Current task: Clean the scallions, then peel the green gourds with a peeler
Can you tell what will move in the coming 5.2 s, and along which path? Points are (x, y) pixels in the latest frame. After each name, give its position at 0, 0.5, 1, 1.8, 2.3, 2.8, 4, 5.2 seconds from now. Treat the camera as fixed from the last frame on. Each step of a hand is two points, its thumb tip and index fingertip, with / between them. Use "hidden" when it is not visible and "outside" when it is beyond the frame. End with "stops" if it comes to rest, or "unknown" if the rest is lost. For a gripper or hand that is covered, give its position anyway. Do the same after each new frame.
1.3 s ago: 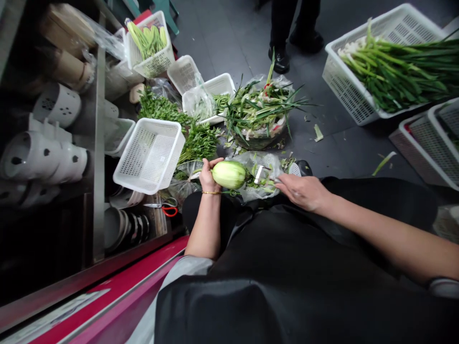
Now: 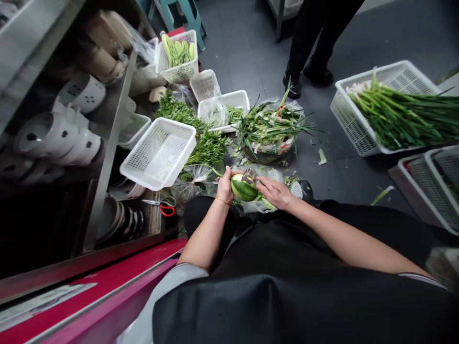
green gourd: (244, 187) (241, 185) (237, 185) (243, 194) (242, 188) hidden (239, 186) (234, 185)
metal peeler: (249, 178) (272, 199) (283, 209) (245, 187) (270, 204) (256, 191) (277, 200) (284, 181)
left hand: (228, 164)/(242, 174) (219, 163)/(238, 172) (216, 162)/(235, 171) (229, 164)/(244, 174) (221, 163)/(240, 173) unknown
right hand: (254, 189)/(252, 181) (277, 205)/(277, 201) (286, 211)/(285, 207) (257, 197)/(254, 187) (280, 212)/(278, 204) (269, 207)/(267, 196) (286, 204)/(281, 195) (299, 200)/(292, 186)

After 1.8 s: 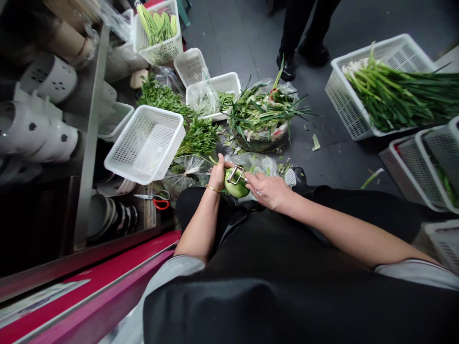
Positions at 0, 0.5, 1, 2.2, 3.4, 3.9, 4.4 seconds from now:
green gourd: (236, 183) (234, 177) hidden (231, 175) (225, 174) (232, 173) (239, 177)
metal peeler: (237, 175) (264, 191) (249, 179) (271, 187) (277, 167) (260, 167) (234, 173)
right hand: (249, 185)/(247, 175) (273, 199)/(271, 191) (262, 194)/(260, 184) (280, 190)/(275, 182) (291, 186)/(284, 172) (271, 183)/(265, 174) (249, 188)/(247, 190)

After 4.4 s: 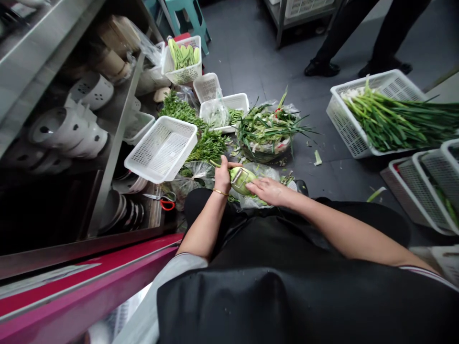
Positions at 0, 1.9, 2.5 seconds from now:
green gourd: (243, 181) (221, 178) (220, 182)
metal peeler: (240, 176) (261, 185) (249, 176)
left hand: (223, 155)/(240, 166) (202, 158)/(222, 163) (205, 159)/(223, 165)
right hand: (252, 190)/(250, 193) (269, 196)/(273, 201) (261, 188)/(258, 192)

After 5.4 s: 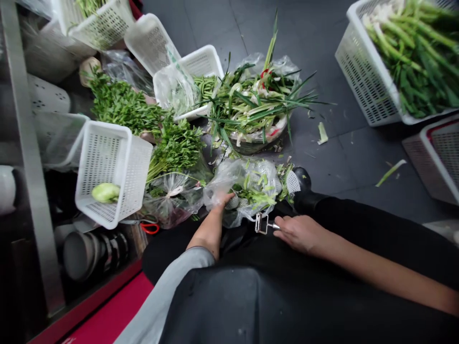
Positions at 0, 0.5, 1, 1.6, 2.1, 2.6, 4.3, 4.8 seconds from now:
metal peeler: (263, 224) (262, 194) (260, 192) (259, 181) (276, 172) hidden (232, 228) (234, 260)
green gourd: hidden (232, 203) (217, 207) (228, 202) (227, 213) (211, 214) (180, 219) (172, 212)
white foam net sleeve: hidden (237, 213) (220, 218) (240, 203) (260, 193) (281, 180) stops
right hand: (278, 232)/(280, 229) (258, 209)/(261, 199) (247, 205)/(256, 201) (254, 201)/(253, 190) (276, 185)/(273, 181) unknown

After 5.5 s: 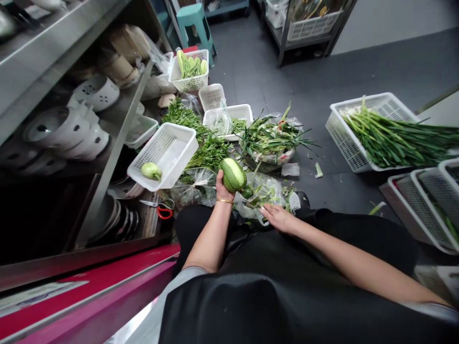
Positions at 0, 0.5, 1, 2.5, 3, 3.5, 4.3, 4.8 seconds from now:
metal peeler: (258, 205) (248, 198) (242, 164) (262, 220) (250, 195) (242, 166) (253, 204) (248, 179)
green gourd: (232, 174) (230, 174) (239, 182) (231, 175) (233, 177) (239, 181) (233, 177) (235, 177)
left hand: (219, 170)/(226, 165) (218, 170)/(226, 165) (228, 171)/(236, 170) (221, 169)/(225, 164) (222, 170)/(228, 166) (232, 176)/(236, 168) (220, 171)/(227, 165) (225, 172)/(232, 165)
right hand: (263, 209)/(262, 214) (254, 203)/(252, 207) (250, 173)/(250, 179) (264, 213)/(266, 220) (254, 201)/(254, 204) (250, 172)/(249, 176) (261, 208)/(260, 214) (254, 192)/(253, 194)

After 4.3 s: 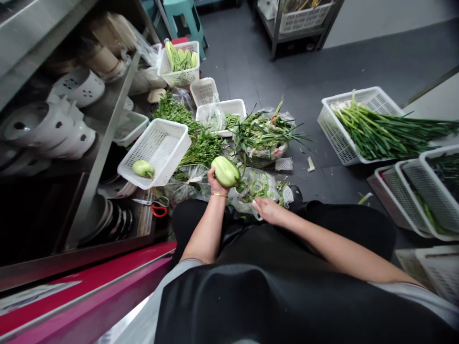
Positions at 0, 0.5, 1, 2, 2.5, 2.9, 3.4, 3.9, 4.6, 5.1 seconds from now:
metal peeler: (247, 198) (241, 173) (246, 194) (262, 208) (257, 206) (238, 165) (240, 169) (250, 196) (239, 155) (265, 206)
green gourd: (226, 172) (228, 172) (223, 171) (230, 171) (229, 170) (232, 170) (230, 170) (228, 171) (237, 173) (233, 171)
left hand: (212, 167)/(220, 161) (217, 167)/(225, 159) (210, 166)/(219, 160) (222, 164)/(227, 162) (221, 164)/(223, 160) (221, 163)/(226, 161) (219, 162)/(227, 159) (215, 162)/(223, 159) (223, 162)/(237, 160) (218, 163)/(225, 161)
right hand: (255, 201)/(254, 207) (247, 186)/(246, 188) (253, 198)/(253, 200) (265, 206)/(267, 211) (261, 205)/(264, 209) (244, 178)/(245, 179) (248, 183)/(248, 184) (255, 197)/(255, 199) (247, 166)/(248, 167) (270, 210)/(273, 212)

